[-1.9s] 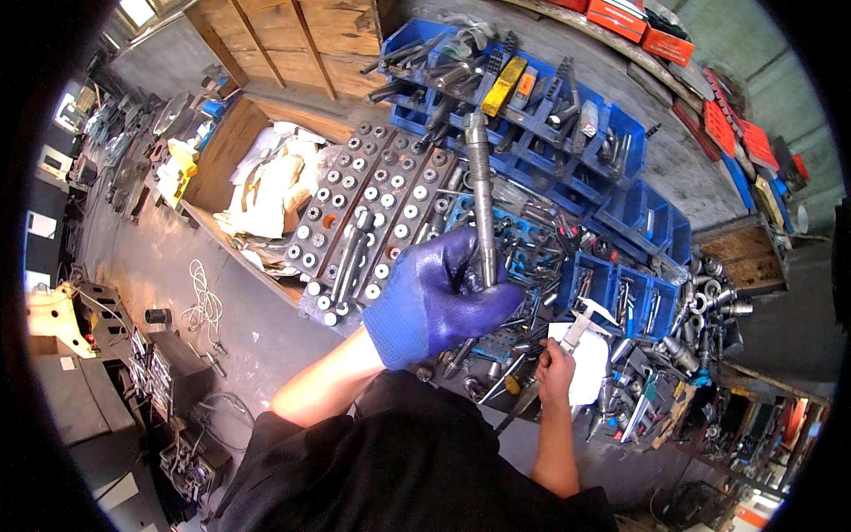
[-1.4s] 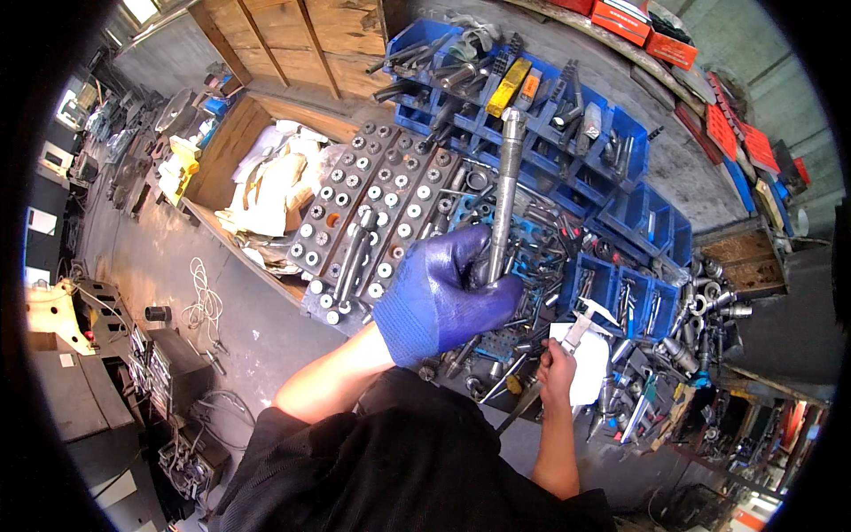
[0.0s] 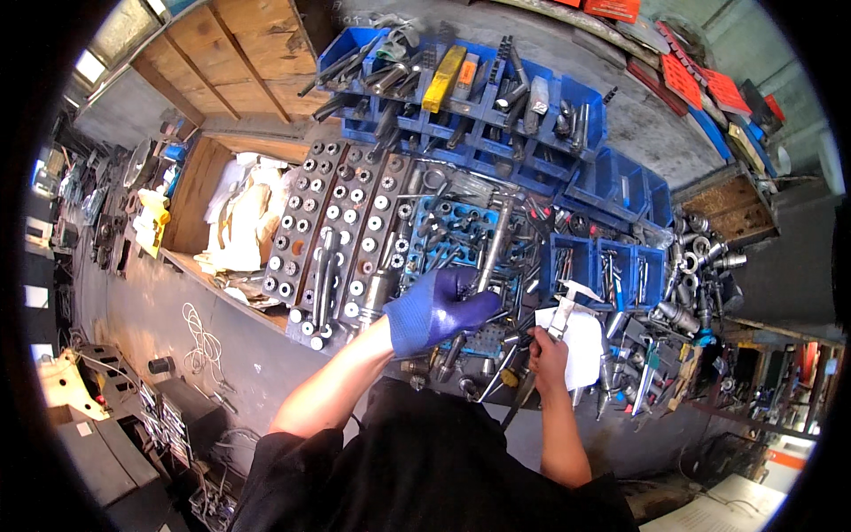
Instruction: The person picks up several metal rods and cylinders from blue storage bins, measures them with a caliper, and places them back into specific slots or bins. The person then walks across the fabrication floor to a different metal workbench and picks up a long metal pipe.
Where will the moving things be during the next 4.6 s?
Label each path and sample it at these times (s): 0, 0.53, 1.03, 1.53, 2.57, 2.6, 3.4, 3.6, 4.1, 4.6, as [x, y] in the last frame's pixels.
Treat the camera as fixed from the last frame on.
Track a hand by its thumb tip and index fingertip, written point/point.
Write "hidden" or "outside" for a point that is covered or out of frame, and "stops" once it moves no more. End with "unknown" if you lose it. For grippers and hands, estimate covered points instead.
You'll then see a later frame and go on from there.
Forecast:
steel rod-shaped tool holder: [493, 247] [586, 128] [577, 126] [577, 126] hidden hidden hidden hidden hidden hidden
left hand: [496, 301]/[491, 307] [598, 150]/[586, 168] [560, 181]/[567, 189] [401, 286]/[406, 262] [389, 314]/[390, 292] [389, 314]/[390, 291] [387, 309]/[389, 290] [389, 310]/[390, 288] [369, 238]/[375, 219] [390, 119]/[403, 129]
right hand: [539, 328]/[531, 335] [537, 329]/[530, 335] [540, 329]/[534, 335] [548, 333]/[541, 339] [553, 339]/[546, 348] [553, 339]/[545, 348] [550, 340]/[545, 347] [550, 341]/[543, 348] [551, 339]/[544, 347] [553, 339]/[550, 351]

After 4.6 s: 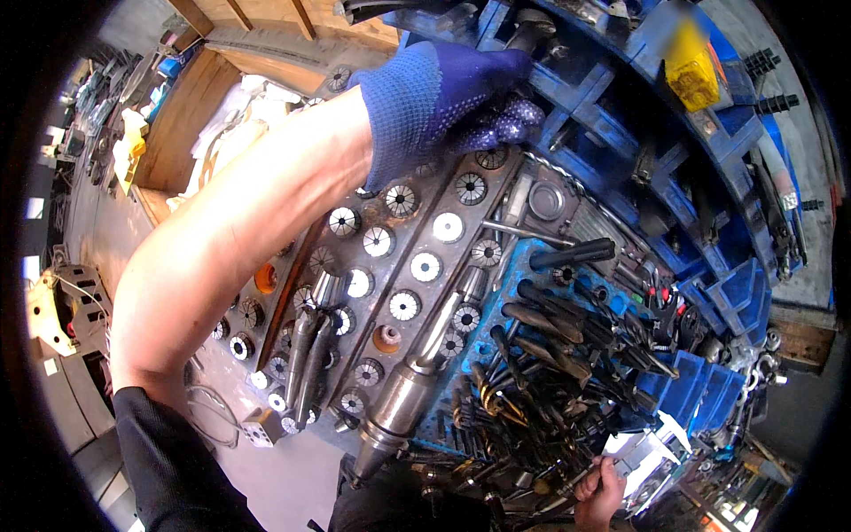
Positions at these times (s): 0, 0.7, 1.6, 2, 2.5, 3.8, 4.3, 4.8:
steel vernier caliper: [621, 465] [621, 466] [617, 464] [619, 463] [615, 470] [671, 429] [670, 372] hidden
left hand: [524, 62]/[536, 92] [536, 69]/[524, 112] [316, 120]/[344, 91] [241, 385]/[281, 328] outside/[385, 531] outside outside outside
right hand: [609, 458]/[601, 473] [609, 456]/[601, 474] [610, 458]/[600, 476] [616, 454]/[596, 455] [633, 456]/[610, 450] [661, 444]/[659, 419] [656, 386]/[679, 362] [688, 355]/[706, 344]

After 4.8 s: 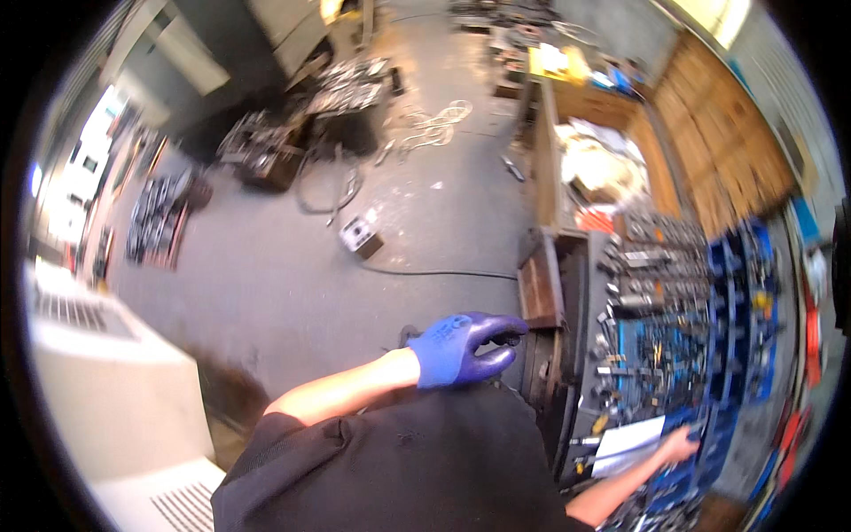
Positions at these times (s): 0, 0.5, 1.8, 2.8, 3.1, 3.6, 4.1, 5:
left hand: [505, 352]/[517, 325] [313, 284]/[313, 266] [261, 368]/[268, 366] [187, 327]/[189, 325] [160, 317]/[162, 317] [124, 272]/[126, 276] [127, 303]/[130, 308] [112, 304]/[113, 304]
right hand: [694, 422]/[696, 437] [476, 255]/[484, 250] [243, 213]/[249, 220] [157, 230]/[160, 230] [161, 240]/[163, 239] [159, 236]/[161, 237] [119, 250]/[121, 251] [105, 251]/[107, 252]

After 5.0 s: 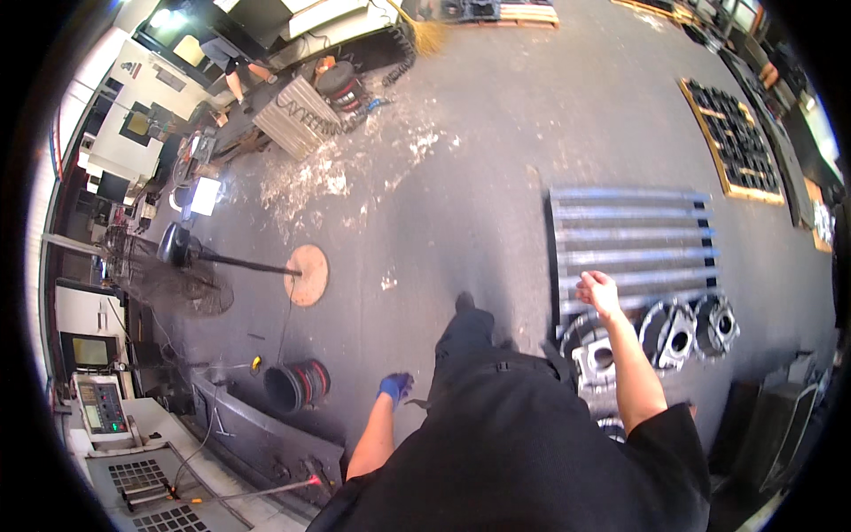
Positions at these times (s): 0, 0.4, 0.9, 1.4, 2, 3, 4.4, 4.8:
left hand: [409, 372]/[413, 376] [401, 269]/[405, 275] [484, 97]/[481, 106] [570, 64]/[566, 64] [721, 119]/[718, 121] [805, 203]/[801, 202] [833, 232]/[832, 234] unknown
right hand: [588, 276]/[584, 278] [582, 276]/[580, 282] [605, 164]/[601, 174] [673, 161]/[669, 163] [729, 200]/[728, 198] [802, 278]/[802, 278] unknown

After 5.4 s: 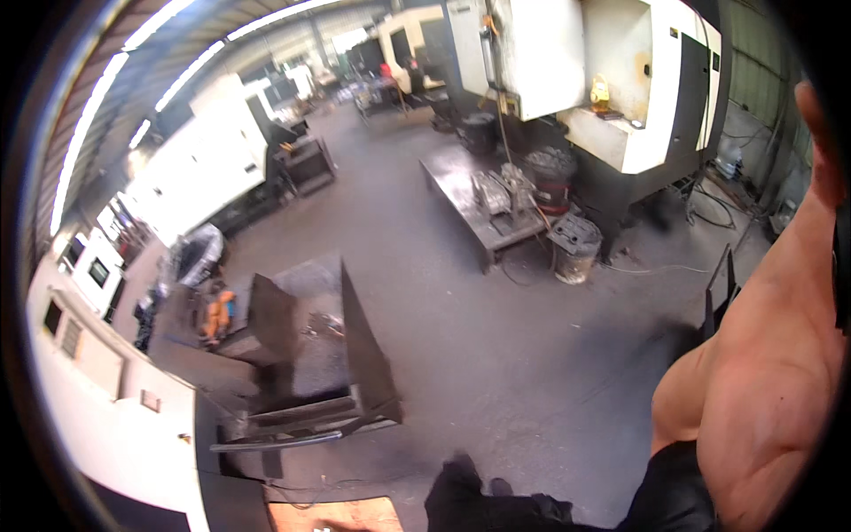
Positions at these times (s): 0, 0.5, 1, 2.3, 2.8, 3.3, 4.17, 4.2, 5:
left hand: [396, 502]/[400, 505] [380, 434]/[386, 441] [360, 344]/[368, 348] [332, 195]/[333, 200] [341, 138]/[340, 143] [337, 160]/[338, 162] [350, 99]/[351, 99] [350, 99]/[351, 99] [355, 89]/[356, 90]

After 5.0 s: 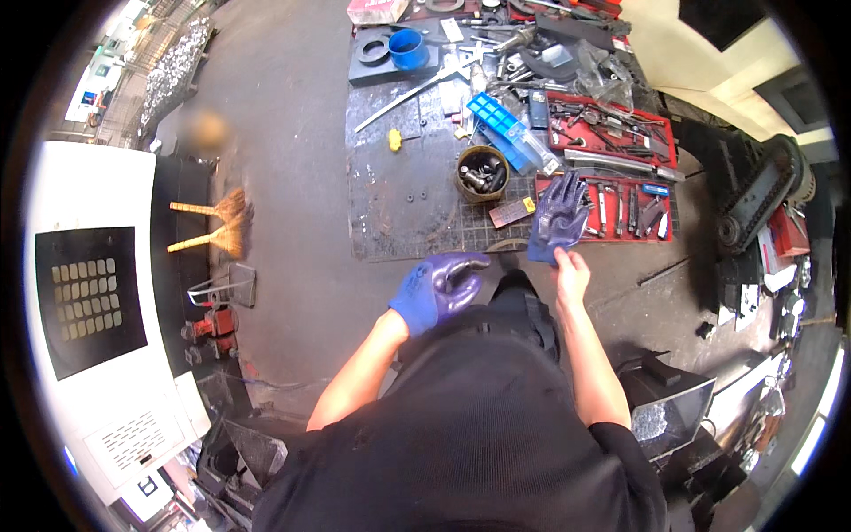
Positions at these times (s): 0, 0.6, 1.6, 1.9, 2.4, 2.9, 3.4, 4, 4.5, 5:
blue and purple work glove: [558, 218] [470, 229] [438, 247] [426, 248] [413, 228] [427, 231] [446, 215] [470, 207] [474, 208] [462, 223]
left hand: [480, 279]/[486, 261] [488, 246]/[483, 224] [473, 285]/[470, 281] [465, 286]/[458, 288] [471, 279]/[463, 276] [492, 285]/[489, 275] [515, 290]/[509, 274] [536, 288]/[532, 274] [527, 275]/[522, 255] [474, 296]/[474, 271]
right hand: [560, 248]/[558, 253] [489, 234]/[489, 218] [446, 223]/[448, 242] [444, 224]/[423, 241] [451, 234]/[429, 231] [431, 223]/[405, 209] [442, 183]/[401, 192] [453, 172]/[416, 173] [448, 164]/[428, 206] [444, 193]/[432, 206]

